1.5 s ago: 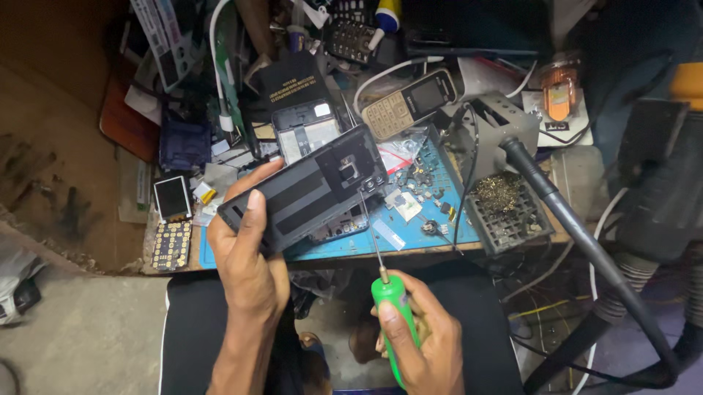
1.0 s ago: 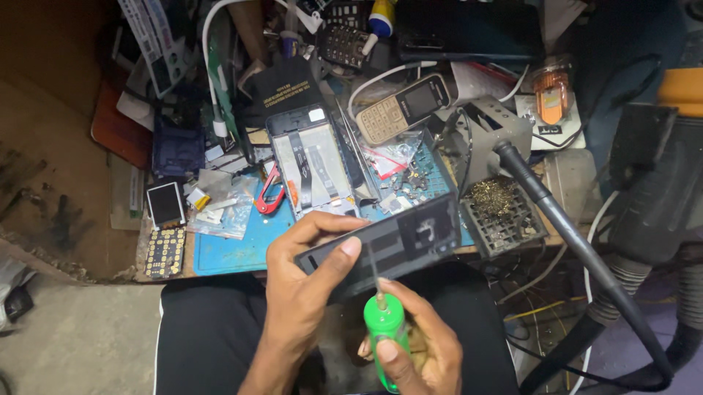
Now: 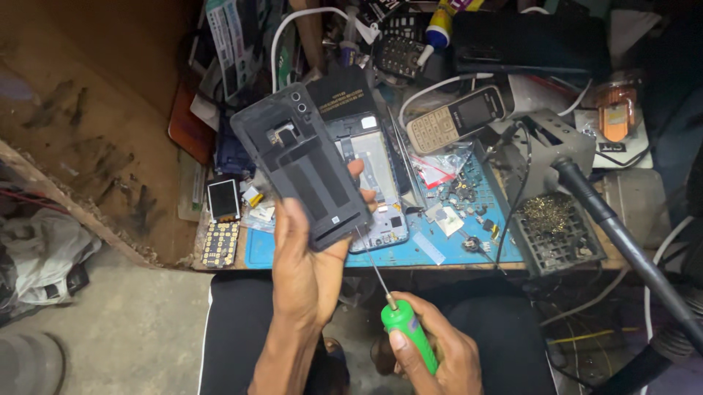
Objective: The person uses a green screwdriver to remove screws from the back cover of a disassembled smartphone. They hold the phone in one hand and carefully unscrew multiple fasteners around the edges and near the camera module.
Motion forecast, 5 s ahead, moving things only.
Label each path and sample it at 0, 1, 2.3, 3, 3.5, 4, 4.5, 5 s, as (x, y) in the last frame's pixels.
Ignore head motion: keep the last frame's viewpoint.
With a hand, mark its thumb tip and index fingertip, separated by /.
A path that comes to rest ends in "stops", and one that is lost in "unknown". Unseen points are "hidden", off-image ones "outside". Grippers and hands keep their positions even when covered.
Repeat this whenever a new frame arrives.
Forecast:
left hand: (286, 196)/(312, 159) (271, 202)/(334, 167) (270, 201)/(333, 168) (269, 200)/(337, 170) stops
right hand: (397, 333)/(397, 295) (385, 341)/(391, 304) stops

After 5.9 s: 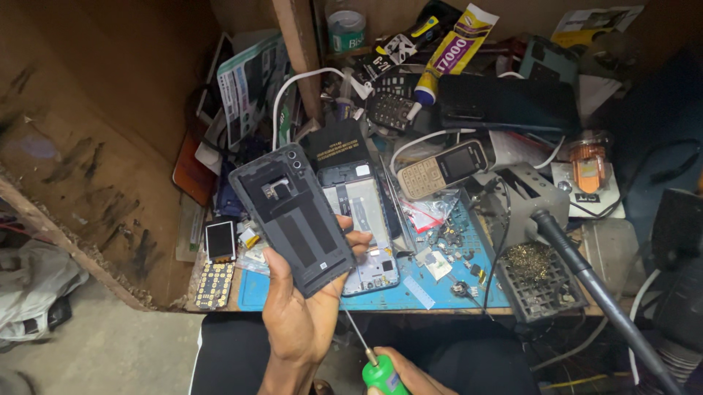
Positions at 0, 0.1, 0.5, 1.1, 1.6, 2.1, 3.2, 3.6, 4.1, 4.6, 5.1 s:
green screwdriver: (382, 375) (383, 375) (382, 375) (383, 373) (380, 377) (390, 371) (388, 376) (380, 383) (380, 384) (371, 390) (383, 380)
right hand: (372, 385)/(376, 349) (372, 384)/(376, 347) (373, 381)/(379, 344) (372, 382)/(376, 344) outside/(360, 353) (381, 375)/(388, 344) (381, 384)/(390, 350) (372, 394)/(381, 358) outside/(382, 357) outside/(374, 360) outside/(386, 358)

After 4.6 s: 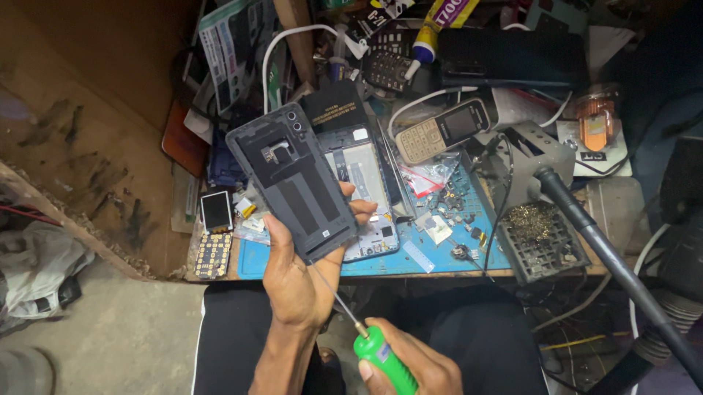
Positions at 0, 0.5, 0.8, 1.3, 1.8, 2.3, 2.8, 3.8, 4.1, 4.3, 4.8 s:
green screwdriver: (376, 349) (387, 340) (387, 341) (389, 340) (391, 338) (391, 338) (384, 343) (390, 339) (392, 337) (383, 344) (390, 337)
right hand: (369, 360)/(378, 321) (380, 356)/(390, 318) (378, 356)/(390, 317) (379, 350)/(391, 313) (380, 352)/(389, 314) (381, 349)/(391, 314) (373, 356)/(385, 316) (378, 350)/(390, 314) (382, 349)/(393, 308) (373, 352)/(385, 315) (380, 350)/(391, 314)

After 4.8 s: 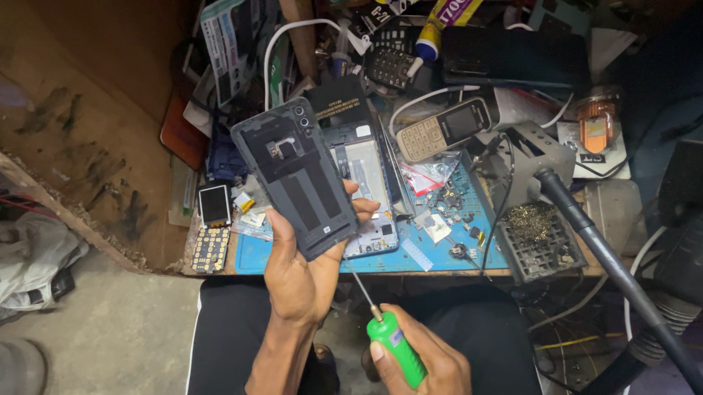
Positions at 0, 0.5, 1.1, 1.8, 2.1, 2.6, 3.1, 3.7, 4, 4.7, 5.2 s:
green screwdriver: (389, 334) (384, 339) (385, 337) (389, 334) (386, 336) (377, 343) (389, 335) stops

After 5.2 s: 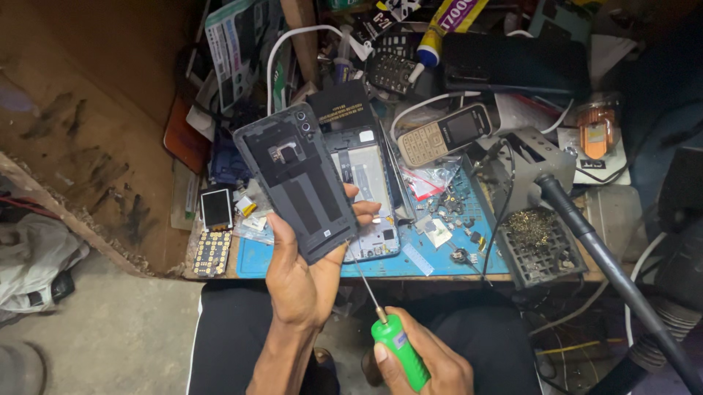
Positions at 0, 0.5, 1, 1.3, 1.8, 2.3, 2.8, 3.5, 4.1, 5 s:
dark gray phone back cover: (295, 183) (296, 183) (296, 183) (296, 182) (298, 183) (296, 183) (296, 183) (295, 184) (297, 185) (369, 204)
green screwdriver: (392, 337) (373, 349) (383, 343) (379, 347) (376, 349) (375, 349) (374, 350) (384, 343) (382, 344) (419, 333)
left hand: (267, 213)/(334, 184) (265, 215)/(338, 185) (266, 214)/(334, 185) (264, 214)/(336, 186) (265, 213)/(334, 184) (264, 214)/(333, 184) (264, 214)/(331, 184) (264, 216)/(332, 184) (265, 215)/(335, 185) (372, 250)/(375, 214)
right hand: (383, 346)/(395, 311) (365, 358)/(375, 321) (374, 355)/(384, 319) (369, 359)/(380, 319) (369, 359)/(377, 321) (367, 360)/(376, 323) (368, 362)/(376, 324) (374, 355)/(385, 318) (372, 356)/(384, 318) (410, 349)/(424, 302)

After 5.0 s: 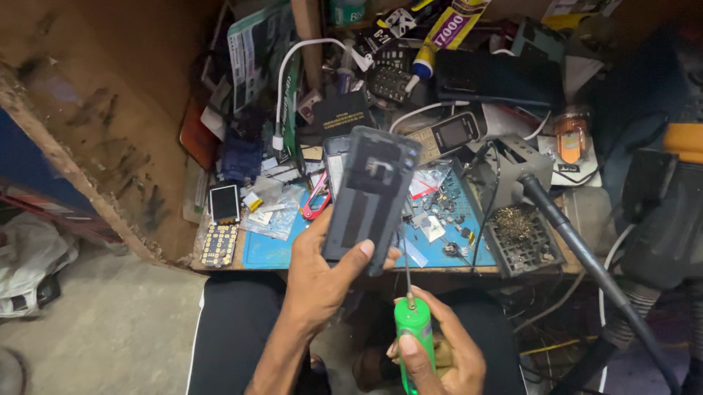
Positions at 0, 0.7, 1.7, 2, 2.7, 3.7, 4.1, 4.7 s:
dark gray phone back cover: (370, 200) (375, 266) (418, 249) (436, 265) (345, 202) (349, 211) stops
green screwdriver: (413, 323) (450, 327) (431, 324) (427, 326) (386, 331) (387, 333) (386, 334) (377, 337)
left hand: (373, 241)/(374, 209) (355, 250)/(363, 237) (388, 260)/(407, 230) (402, 277)/(423, 252) (311, 212)/(326, 198) (278, 211)/(328, 186) stops
right hand: (405, 337)/(417, 295) (448, 336)/(466, 291) (438, 341)/(436, 292) (437, 339)/(430, 290) (390, 343)/(380, 303) (386, 342)/(377, 314) (382, 341)/(377, 309) (371, 345)/(369, 310)

